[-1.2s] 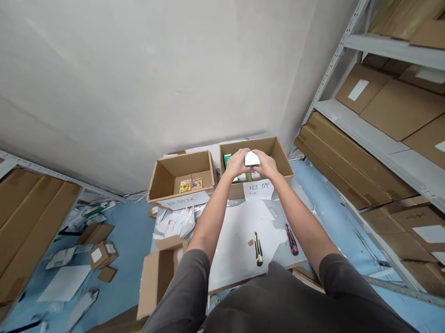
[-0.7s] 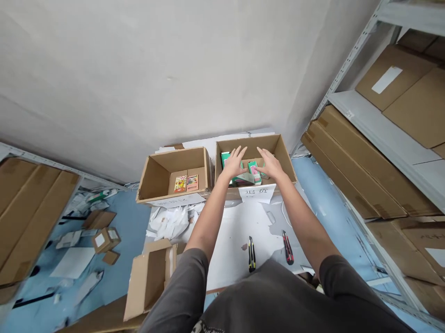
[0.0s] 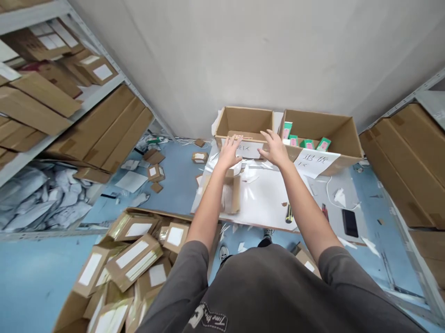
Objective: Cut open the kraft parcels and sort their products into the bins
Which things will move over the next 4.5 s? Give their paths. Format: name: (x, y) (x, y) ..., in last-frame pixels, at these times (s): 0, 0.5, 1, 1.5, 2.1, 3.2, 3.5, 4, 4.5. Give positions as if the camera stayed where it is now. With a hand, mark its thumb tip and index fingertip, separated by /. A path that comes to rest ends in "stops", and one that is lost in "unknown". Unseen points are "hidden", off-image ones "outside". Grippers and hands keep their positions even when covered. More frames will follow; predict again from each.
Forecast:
open empty kraft box: (229, 193) (222, 195) (229, 197) (392, 255) (406, 281) hidden hidden hidden hidden
taped kraft parcel with white label: (134, 262) (134, 262) (134, 262) hidden hidden (144, 262) (149, 252) (161, 243) (163, 245)
left hand: (242, 158)/(243, 139) (215, 222)/(220, 211) (221, 221)/(226, 219) (354, 270)/(359, 271) (381, 273)/(397, 260) outside (120, 331)/(96, 331) (140, 281)/(127, 278) (141, 278)/(129, 269)
right hand: (259, 150)/(260, 132) (226, 216)/(228, 203) (239, 220)/(237, 220) (380, 295)/(375, 289) (415, 300)/(432, 287) (133, 297)/(116, 288) (130, 297)/(115, 290) (157, 264)/(144, 254) (165, 253)/(156, 241)

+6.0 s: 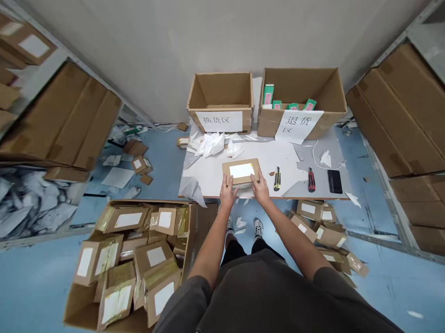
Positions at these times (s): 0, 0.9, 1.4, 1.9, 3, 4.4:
taped kraft parcel with white label: (242, 173) (240, 178) (239, 174) (238, 166) (241, 168) (241, 163)
left hand: (237, 188)/(233, 176) (232, 194)/(231, 184) (235, 190)/(235, 178) (230, 162)/(225, 155) (237, 175)/(235, 165) (237, 172)/(235, 161)
right hand: (254, 186)/(251, 175) (252, 179)/(245, 171) (246, 189)/(241, 179) (247, 165)/(246, 158) (248, 173)/(247, 164) (249, 172)/(248, 163)

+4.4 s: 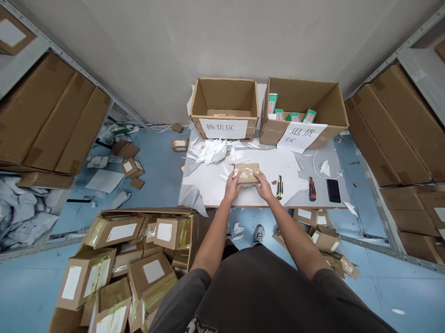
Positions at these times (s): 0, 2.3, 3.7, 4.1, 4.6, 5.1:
yellow and black utility knife: (280, 188) (256, 166) (260, 190) (293, 193) (272, 187) (269, 184)
left hand: (243, 183)/(240, 172) (249, 184)/(235, 167) (249, 182)/(237, 170) (250, 186)/(252, 176) (250, 191)/(253, 183) (251, 191)/(252, 184)
right hand: (255, 183)/(253, 173) (258, 172)/(256, 163) (271, 200)/(263, 191) (296, 198)/(292, 190) (271, 191)/(270, 189) (269, 186)/(271, 187)

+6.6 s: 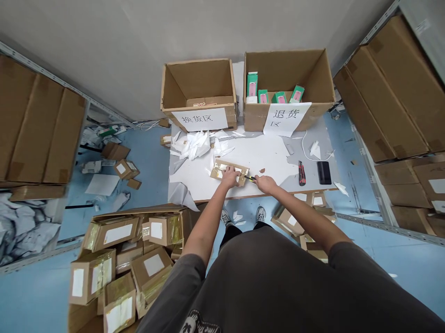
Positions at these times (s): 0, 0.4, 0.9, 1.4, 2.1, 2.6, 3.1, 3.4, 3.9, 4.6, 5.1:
yellow and black utility knife: (251, 179) (250, 180) (255, 182) (261, 180) (258, 176) (257, 176) (257, 174) (256, 174) (255, 175) (256, 171) (246, 165)
left hand: (239, 187)/(239, 178) (239, 187)/(238, 178) (240, 180)/(240, 171) (241, 175)/(244, 164) (241, 172)/(242, 166) (241, 172)/(242, 168) (241, 172)/(241, 168) (241, 173)/(241, 168) (241, 173)/(242, 168) (241, 173)/(241, 167) (237, 170)/(238, 162)
right hand: (251, 180)/(254, 180) (253, 180)/(256, 182) (256, 182)/(259, 186) (259, 181)/(260, 181) (255, 178)/(257, 176) (253, 177)/(256, 175) (254, 176)/(256, 174) (254, 176)/(255, 173) (253, 177)/(255, 174) (253, 172)/(255, 170) unknown

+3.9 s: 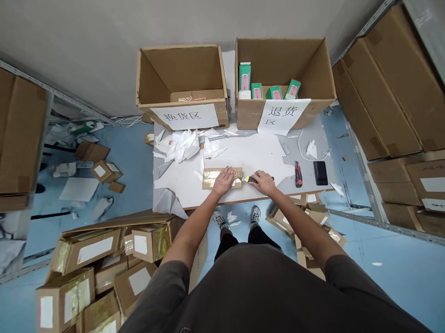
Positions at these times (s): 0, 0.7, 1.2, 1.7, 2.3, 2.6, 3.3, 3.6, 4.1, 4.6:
taped kraft parcel with white label: (222, 179) (222, 179) (223, 177) (212, 179) (202, 184) (201, 185) stops
yellow and black utility knife: (251, 179) (252, 176) (241, 169) (229, 162) (221, 167) (234, 186) (227, 186) (226, 186) (232, 198) (239, 197)
left hand: (236, 178)/(237, 171) (235, 177)/(235, 171) (231, 175)/(232, 166) (209, 187)/(201, 182) (206, 200)/(214, 188) (212, 198)/(213, 185) (213, 196)/(216, 184) (213, 197)/(215, 180) (213, 198)/(214, 180) (214, 186)/(213, 178)

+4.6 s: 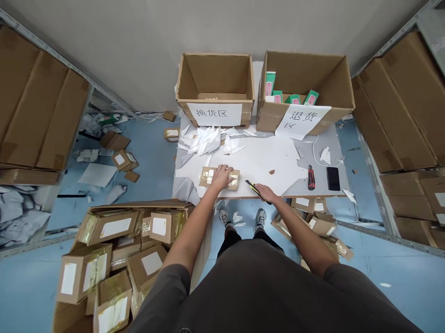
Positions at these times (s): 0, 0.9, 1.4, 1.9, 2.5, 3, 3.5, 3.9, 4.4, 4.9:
yellow and black utility knife: (256, 190) (250, 181) (248, 182) (249, 181) (248, 180) (246, 180) (247, 179) (246, 179) (245, 177) (248, 180)
right hand: (255, 184)/(256, 192) (247, 183)/(247, 180) (245, 184)/(245, 181) (247, 183)/(247, 180) (246, 182)/(246, 178) (245, 183)/(246, 180) (246, 182)/(246, 179) (244, 181)/(245, 178) (245, 180)/(244, 176) (246, 182)/(247, 180)

